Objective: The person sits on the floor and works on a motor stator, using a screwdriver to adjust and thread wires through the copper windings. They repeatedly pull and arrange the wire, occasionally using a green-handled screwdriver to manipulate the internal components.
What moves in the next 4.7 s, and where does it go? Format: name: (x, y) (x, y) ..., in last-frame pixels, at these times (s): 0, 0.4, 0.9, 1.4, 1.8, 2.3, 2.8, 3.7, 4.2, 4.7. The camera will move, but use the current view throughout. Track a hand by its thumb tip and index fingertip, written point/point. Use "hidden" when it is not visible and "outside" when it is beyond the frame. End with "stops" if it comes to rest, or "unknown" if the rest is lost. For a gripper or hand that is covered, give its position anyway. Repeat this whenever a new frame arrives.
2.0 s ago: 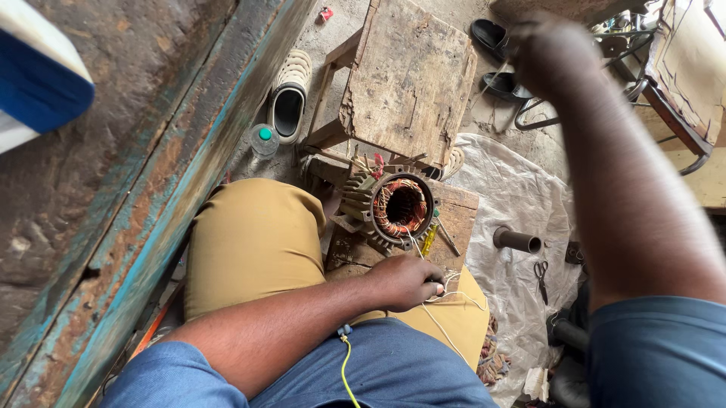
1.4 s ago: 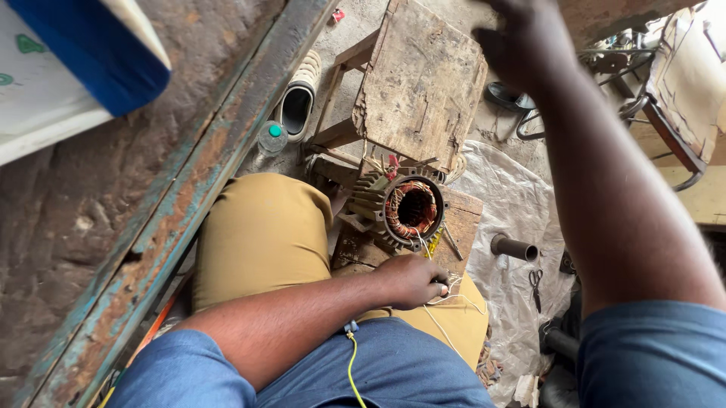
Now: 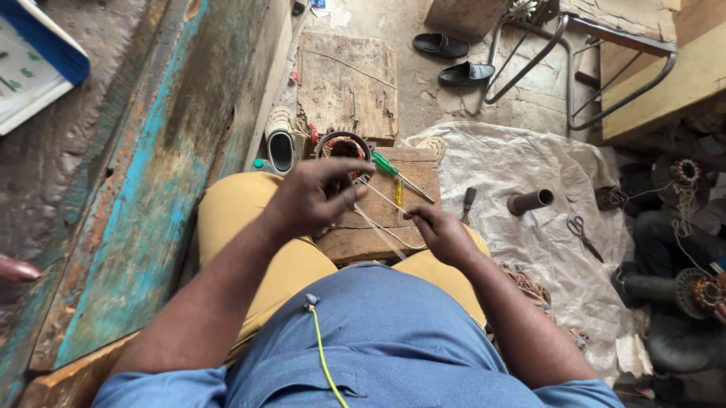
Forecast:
white binding string: (386, 201) (415, 199) (513, 223) (397, 217) (374, 205) (412, 196) (460, 201) (347, 205) (240, 200) (365, 177)
left hand: (362, 194)/(372, 171) (329, 163)/(353, 136) (348, 161)/(350, 148) (348, 171)/(349, 158) (355, 178)/(357, 165) (350, 170)/(355, 159) (336, 121)/(342, 112) (297, 204)/(310, 171) (5, 261)/(42, 247) (202, 139)/(221, 101)
right hand: (414, 219)/(409, 216) (480, 218)/(474, 215) (685, 289)/(683, 285) (521, 241)/(523, 226) (374, 201)/(372, 184) (472, 217)/(464, 209) (588, 229)/(579, 233) (387, 210)/(398, 172) (392, 201)/(382, 196) (518, 204)/(507, 203)

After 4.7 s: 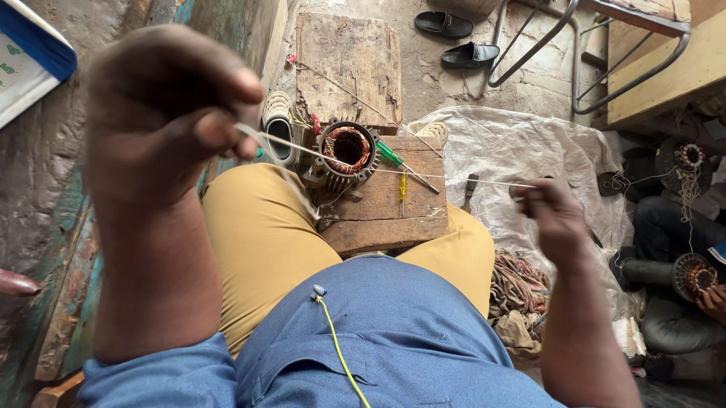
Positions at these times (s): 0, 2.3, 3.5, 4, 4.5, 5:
motor stator with copper windings: (345, 153) (345, 153) (363, 177) (382, 188) stops
white binding string: (380, 170) (350, 135) (358, 168) (381, 182) stops
right hand: (535, 195)/(523, 194) (370, 157)/(368, 154) (381, 180)/(381, 178) (398, 202)/(400, 198) (404, 218)/(402, 215) (399, 209)/(397, 207)

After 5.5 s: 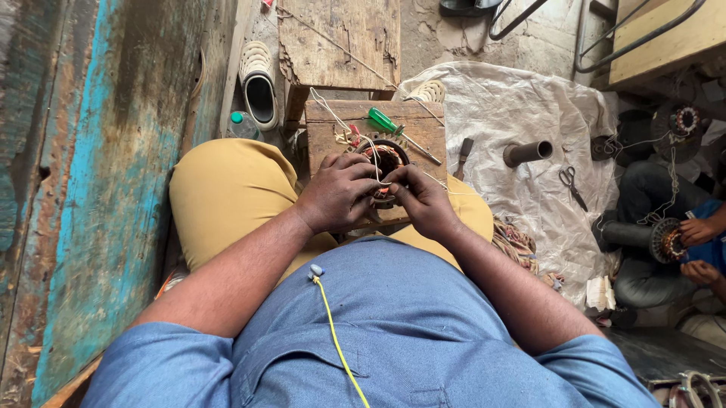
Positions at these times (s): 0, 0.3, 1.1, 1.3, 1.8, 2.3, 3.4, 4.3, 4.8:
white binding string: (375, 165) (377, 164) (378, 163) (373, 158) (369, 155) (370, 151) (373, 162) (375, 160) (375, 153)
left hand: (367, 201)/(375, 187) (369, 201)/(375, 188) (358, 155)/(358, 143) (352, 141)/(352, 130) (320, 118)/(327, 123) (320, 117)/(328, 124) (365, 188)/(365, 175) (380, 206)/(376, 200) (373, 196)/(372, 190)
right hand: (390, 189)/(389, 186) (389, 186)/(390, 183) (405, 196)/(402, 196) (404, 193)/(401, 195) (408, 185)/(405, 191) (405, 181)/(405, 181) (396, 184)/(394, 183) (415, 176)/(416, 167) (411, 166)/(415, 158)

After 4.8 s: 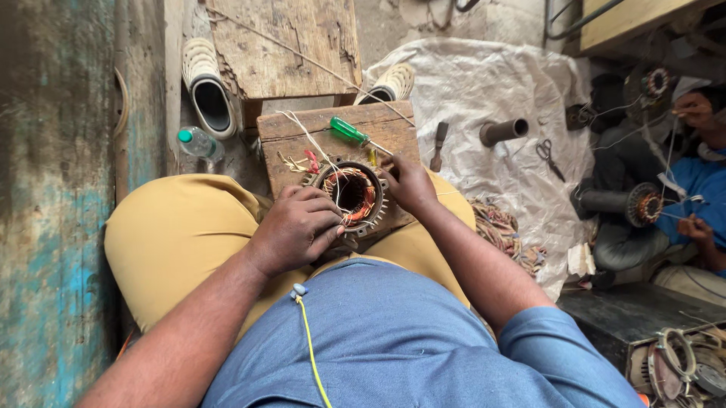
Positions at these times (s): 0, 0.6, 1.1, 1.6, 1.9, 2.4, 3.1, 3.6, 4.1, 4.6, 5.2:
white binding string: (337, 181) (335, 179) (343, 177) (342, 180) (342, 179) (343, 181) (341, 183) (336, 169) (415, 207) (410, 202) (366, 195)
small yellow screwdriver: (372, 156) (411, 177) (454, 198) (400, 221) (394, 222) (381, 227) (371, 228) (390, 234) (401, 238) (427, 228) (387, 172)
left hand: (340, 231)/(338, 223) (335, 236)/(333, 228) (349, 224)/(347, 217) (350, 227)/(349, 221) (350, 229)/(349, 223) (351, 228)/(349, 221) (347, 233)/(342, 227) (368, 224)/(362, 219) (365, 205)/(360, 199) (358, 203)/(354, 200) (352, 204)/(346, 204)
right hand: (385, 173)/(388, 163) (410, 181)/(418, 171) (457, 204)/(469, 193) (406, 226)/(413, 213) (399, 228)/(405, 215) (391, 232)/(390, 220) (393, 236)/(383, 221) (403, 244)/(396, 228) (407, 245)/(403, 231) (432, 233)/(429, 221) (397, 202)/(395, 177)

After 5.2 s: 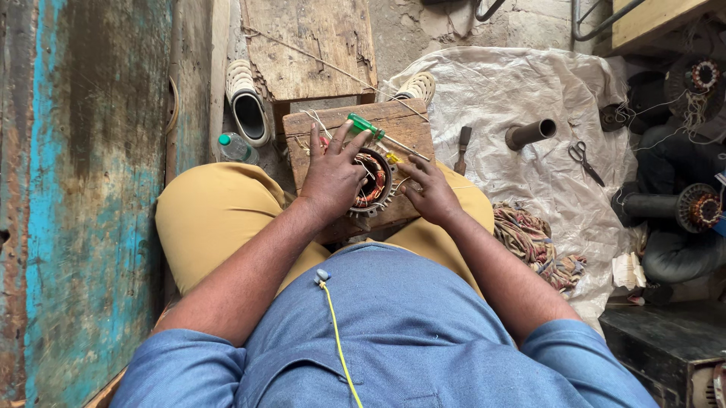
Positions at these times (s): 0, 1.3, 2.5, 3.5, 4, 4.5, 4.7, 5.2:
white binding string: (372, 177) (411, 186) (495, 228) (394, 205) (435, 232) (441, 248) (446, 257) (448, 252)
left hand: (360, 185)/(354, 185) (362, 184)/(358, 182) (361, 182)/(354, 180) (362, 182)/(353, 180) (356, 183)/(350, 180) (360, 185)/(357, 172) (360, 184)/(358, 172) (361, 204)/(360, 196)
right hand: (404, 188)/(402, 164) (403, 216)/(406, 207) (629, 268)/(627, 269) (403, 221)/(402, 213) (508, 266)/(501, 259) (527, 305)/(519, 290) (545, 323)/(536, 306) (540, 308)/(535, 296)

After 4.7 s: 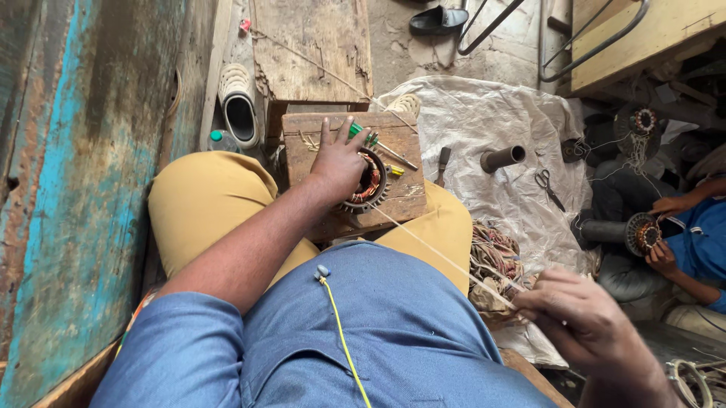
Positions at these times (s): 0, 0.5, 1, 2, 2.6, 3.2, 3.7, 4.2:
white binding string: (437, 253) (440, 246) (436, 247) (416, 244) (409, 238) (416, 231) (430, 237) (430, 250)
left hand: (354, 185)/(353, 173) (355, 202)/(355, 195) (358, 202)/(358, 199) (358, 201)/(360, 197) (355, 199)/(357, 195) (358, 200)/(363, 187) (360, 220)/(364, 189) (372, 222)/(374, 206)
right hand: (527, 316)/(520, 300) (524, 300)/(520, 288) (516, 297)/(511, 298) (502, 293)/(494, 305) (489, 283)/(485, 294) (502, 269)/(496, 278) (523, 289)/(509, 293) (514, 307)/(507, 308)

